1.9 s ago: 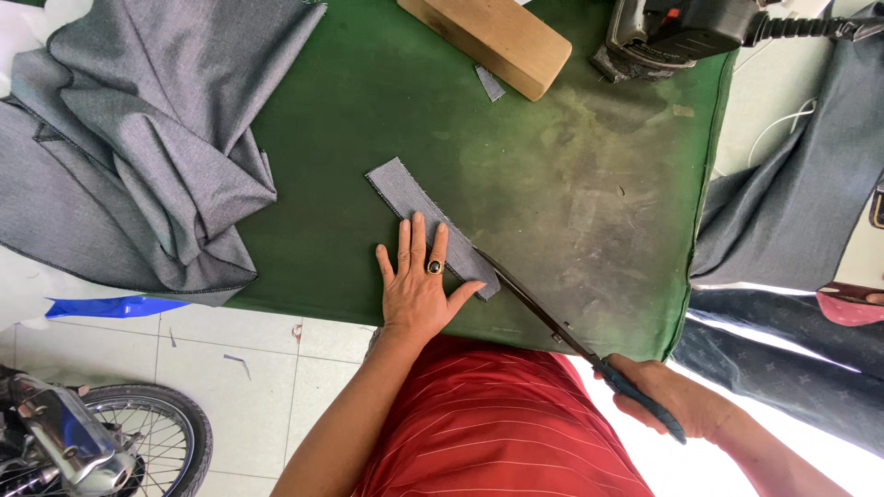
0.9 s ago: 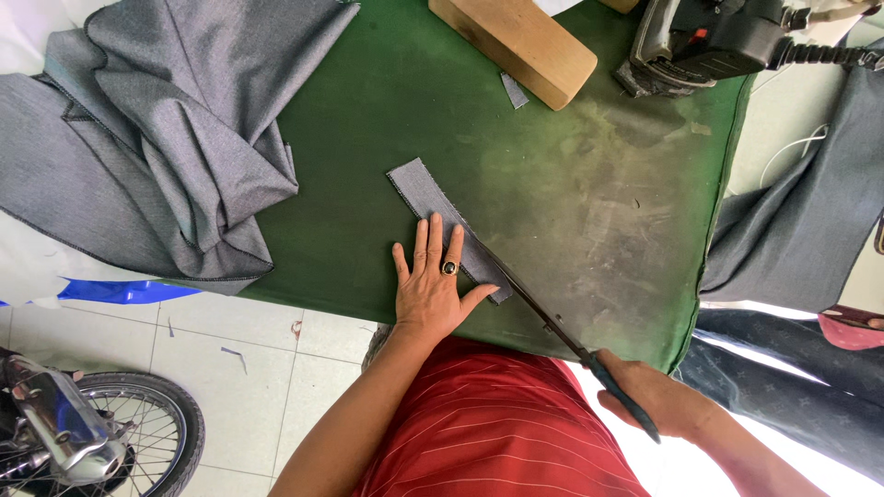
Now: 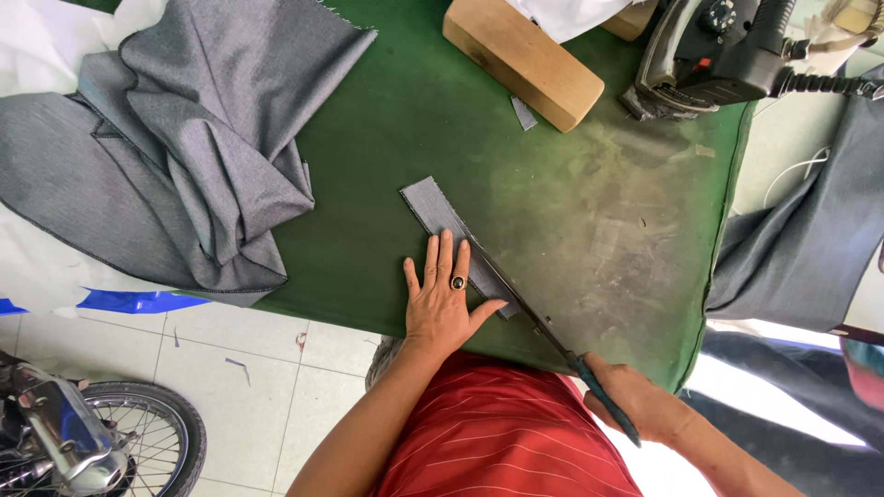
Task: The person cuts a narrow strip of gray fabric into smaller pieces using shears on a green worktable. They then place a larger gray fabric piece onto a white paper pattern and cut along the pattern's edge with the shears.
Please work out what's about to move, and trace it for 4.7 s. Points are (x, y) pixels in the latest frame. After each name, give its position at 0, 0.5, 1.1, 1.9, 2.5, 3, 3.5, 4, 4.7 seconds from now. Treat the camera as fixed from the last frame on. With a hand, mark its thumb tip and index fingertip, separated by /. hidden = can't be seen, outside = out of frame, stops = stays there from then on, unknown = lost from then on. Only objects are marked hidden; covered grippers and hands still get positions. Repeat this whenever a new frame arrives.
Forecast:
large tailor's shears: (550, 335) (536, 330) (523, 323) (505, 309) (490, 302) (478, 294) (516, 301) (620, 252) (629, 259)
thin gray fabric sliver: hidden hidden (476, 243) (476, 243) (476, 243) (476, 243) (476, 243) (476, 243) (577, 440)
left hand: (504, 302)/(464, 242) (503, 302)/(462, 242) (437, 233)/(428, 190) (436, 233)/(433, 191) (436, 234)/(428, 189) (435, 234)/(427, 190) (435, 233)/(427, 190) (436, 235)/(431, 192) (443, 234)/(444, 214)
right hand: (589, 393)/(583, 382) (577, 388)/(571, 379) (555, 383)/(555, 376) (529, 369)/(533, 367) (510, 360)/(512, 359) (492, 350)/(496, 352) (516, 361)/(521, 354) (611, 329)/(636, 292) (542, 456)/(570, 455)

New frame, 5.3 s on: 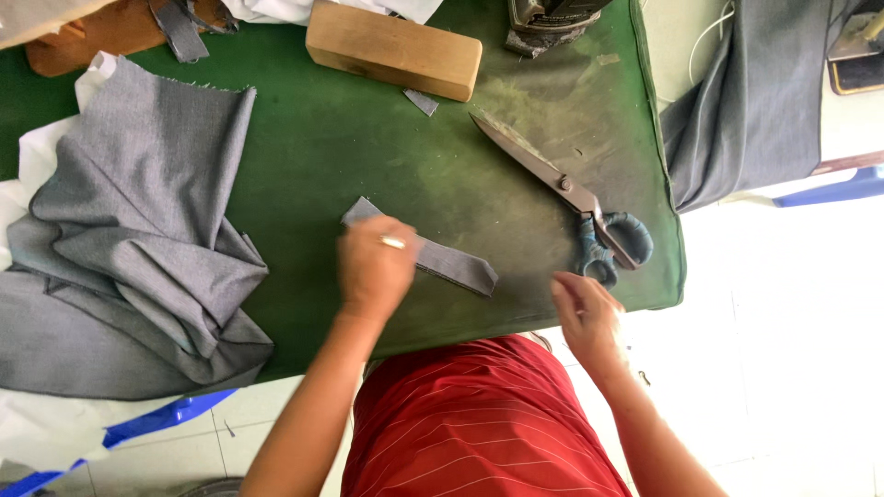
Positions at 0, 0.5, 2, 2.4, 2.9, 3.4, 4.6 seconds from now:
narrow gray fabric strip: (431, 255) (429, 253) (395, 265) (396, 264) (397, 264) (398, 264) (381, 267)
large tailor's shears: (575, 193) (575, 193) (575, 193) (575, 193) (575, 193) (577, 195) (554, 365)
left hand: (412, 240)/(407, 247) (376, 227)/(360, 213) (322, 280)/(310, 261) (325, 276)/(312, 258) (328, 275)/(315, 261) (360, 279)/(365, 275) (465, 315)/(445, 250)
right hand: (550, 287)/(553, 274) (486, 283)/(498, 255) (472, 256)/(490, 229) (475, 256)/(492, 233) (473, 258)/(490, 235) (579, 245)/(588, 226) (566, 438)/(558, 418)

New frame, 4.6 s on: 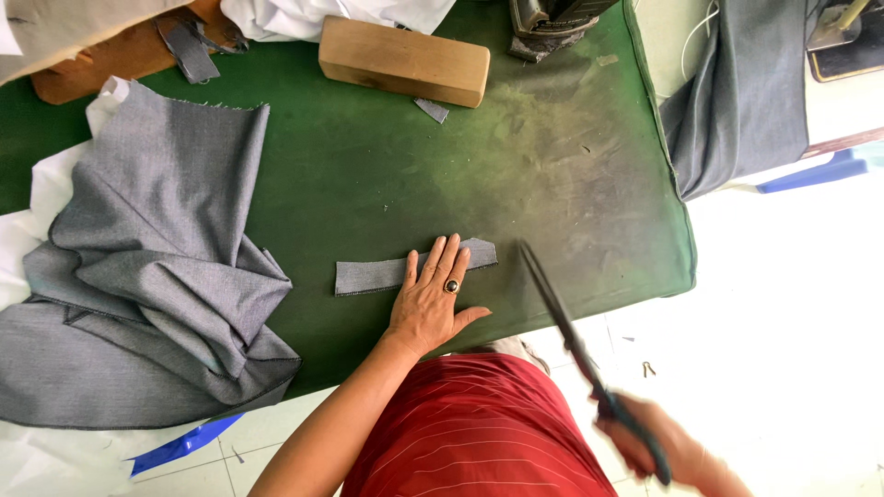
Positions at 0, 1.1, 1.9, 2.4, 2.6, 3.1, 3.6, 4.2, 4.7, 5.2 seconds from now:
narrow gray fabric strip: (403, 271) (400, 272) (402, 270) (408, 268) (408, 268) (408, 268) (417, 264) (408, 263) (383, 269) (383, 243)
large tailor's shears: (580, 353) (520, 343) (529, 342) (622, 259) (609, 214) (587, 169) stops
small gray fabric end offcut: hidden hidden (499, 235) (528, 236) hidden hidden hidden hidden hidden hidden
left hand: (489, 312)/(465, 249) (486, 311)/(463, 247) (488, 312)/(464, 246) (568, 304)/(532, 232) (676, 373)/(657, 399) (340, 311)/(340, 311) (360, 273)/(349, 272) (352, 274)/(340, 251) (326, 258)/(314, 228) (324, 229)/(310, 201)
right hand: (599, 424)/(588, 406) (531, 412)/(545, 413) (538, 417)/(532, 387) (620, 319)/(638, 308) (618, 269)/(639, 236) (616, 245)/(622, 188) (535, 246)/(537, 220) (458, 183)/(453, 176) (415, 292)/(428, 291) (428, 267)/(443, 275)

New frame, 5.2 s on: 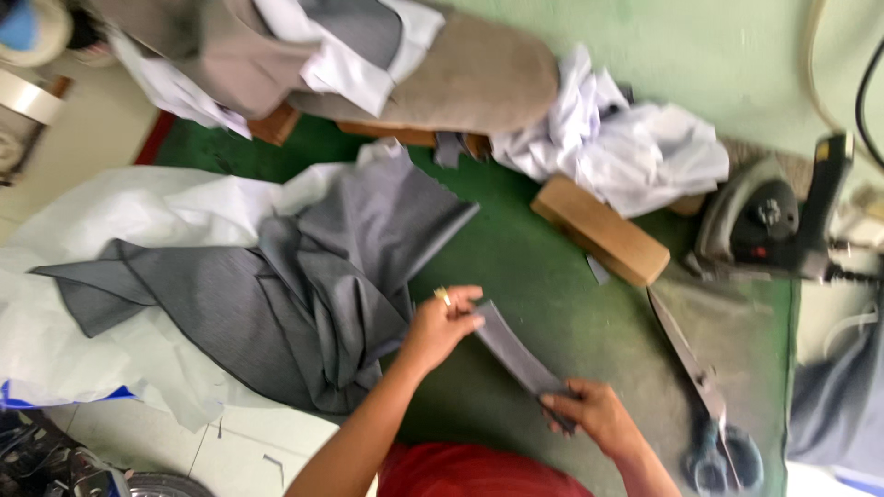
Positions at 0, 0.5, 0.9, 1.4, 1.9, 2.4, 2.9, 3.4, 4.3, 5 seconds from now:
narrow gray fabric strip: (519, 359) (515, 338) (485, 74) (459, 73) stops
large tailor's shears: (707, 388) (707, 388) (707, 388) (707, 388) (714, 355) (729, 381) stops
gray fabric panel with blue chalk lines: (362, 255) (362, 255) (362, 255) (362, 255) (374, 251) (476, 301) (463, 345) (468, 343) (478, 368) (475, 373)
left hand: (481, 322)/(481, 294) (470, 294)/(468, 264) (416, 50)/(396, 13) (327, 261)/(323, 257) (326, 219)/(287, 226) (528, 397)/(526, 399) (465, 446)/(460, 417) (444, 449)/(437, 444) (501, 300)/(490, 275) (320, 269)/(314, 260)
right hand: (544, 399)/(552, 413) (546, 381)/(552, 392) (572, 97)/(571, 124) (622, 339)/(627, 330) (697, 357)/(724, 349) (609, 368)/(582, 367) (608, 347)/(607, 343) (571, 311)/(582, 306) (537, 447)/(546, 469) (536, 430)/(536, 429)

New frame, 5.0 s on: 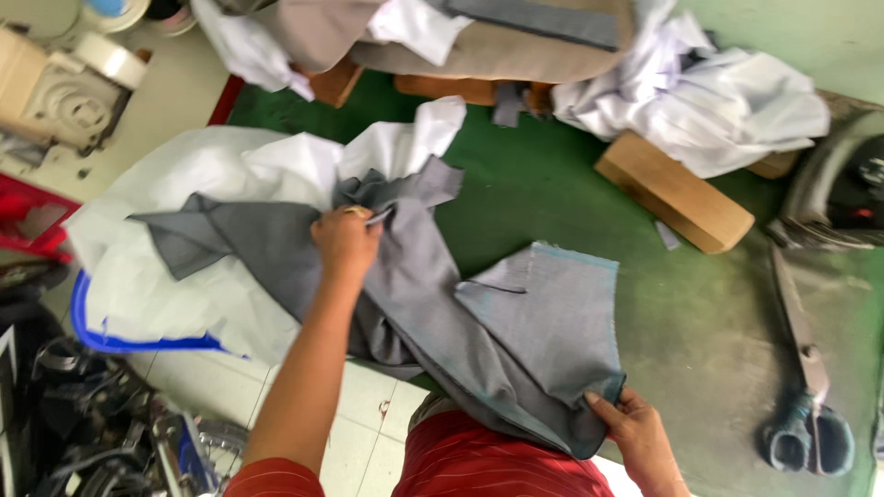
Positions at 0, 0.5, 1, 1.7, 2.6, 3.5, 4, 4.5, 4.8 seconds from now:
gray fabric panel with blue chalk lines: (525, 338) (628, 307) (607, 313) (595, 302) (626, 319) (728, 325) (764, 338) stops
gray fabric panel with dark stitched edge: (283, 248) (420, 267) (445, 195) (549, 92) stops
large white pattern sheet: (186, 186) (186, 186) (186, 186) (335, 213) (344, 245) (363, 243) (362, 251) (361, 243) (358, 238)
left hand: (377, 226)/(371, 218) (517, 349)/(536, 300) (373, 159)/(368, 119) (432, 217)/(399, 180) (433, 312)/(432, 299) (406, 352)/(407, 340) (354, 331)/(358, 325) (288, 310)/(281, 288) (268, 275)/(190, 249)
right hand: (589, 396)/(588, 396) (726, 325)/(739, 349) (672, 353)/(677, 358) (622, 330)/(659, 323) (623, 326)/(687, 282) (734, 356)/(777, 322) (542, 377)/(545, 371) (572, 340)/(537, 310) (630, 306)/(620, 296)

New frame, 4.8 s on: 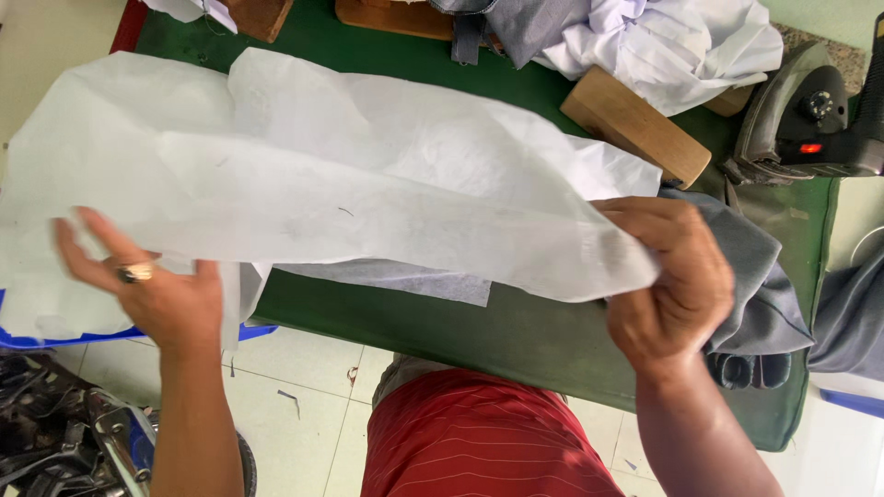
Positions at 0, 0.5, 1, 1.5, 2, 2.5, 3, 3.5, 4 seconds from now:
gray fabric panel with blue chalk lines: (753, 283) (753, 283) (753, 283) (753, 283) (753, 283) (753, 283) (753, 283) (753, 283) (726, 271)
large white pattern sheet: (304, 186) (282, 234) (380, 180) (344, 173) (317, 213) (363, 204) (349, 195) (383, 179) (380, 199)
right hand: (619, 240)/(606, 231) (413, 325)/(412, 311) (541, 274)/(535, 282) (554, 281)/(554, 288) (485, 332)/(506, 285) (468, 337)/(491, 279) (483, 237)/(509, 187) (484, 309)/(518, 253) (729, 298)/(739, 304)

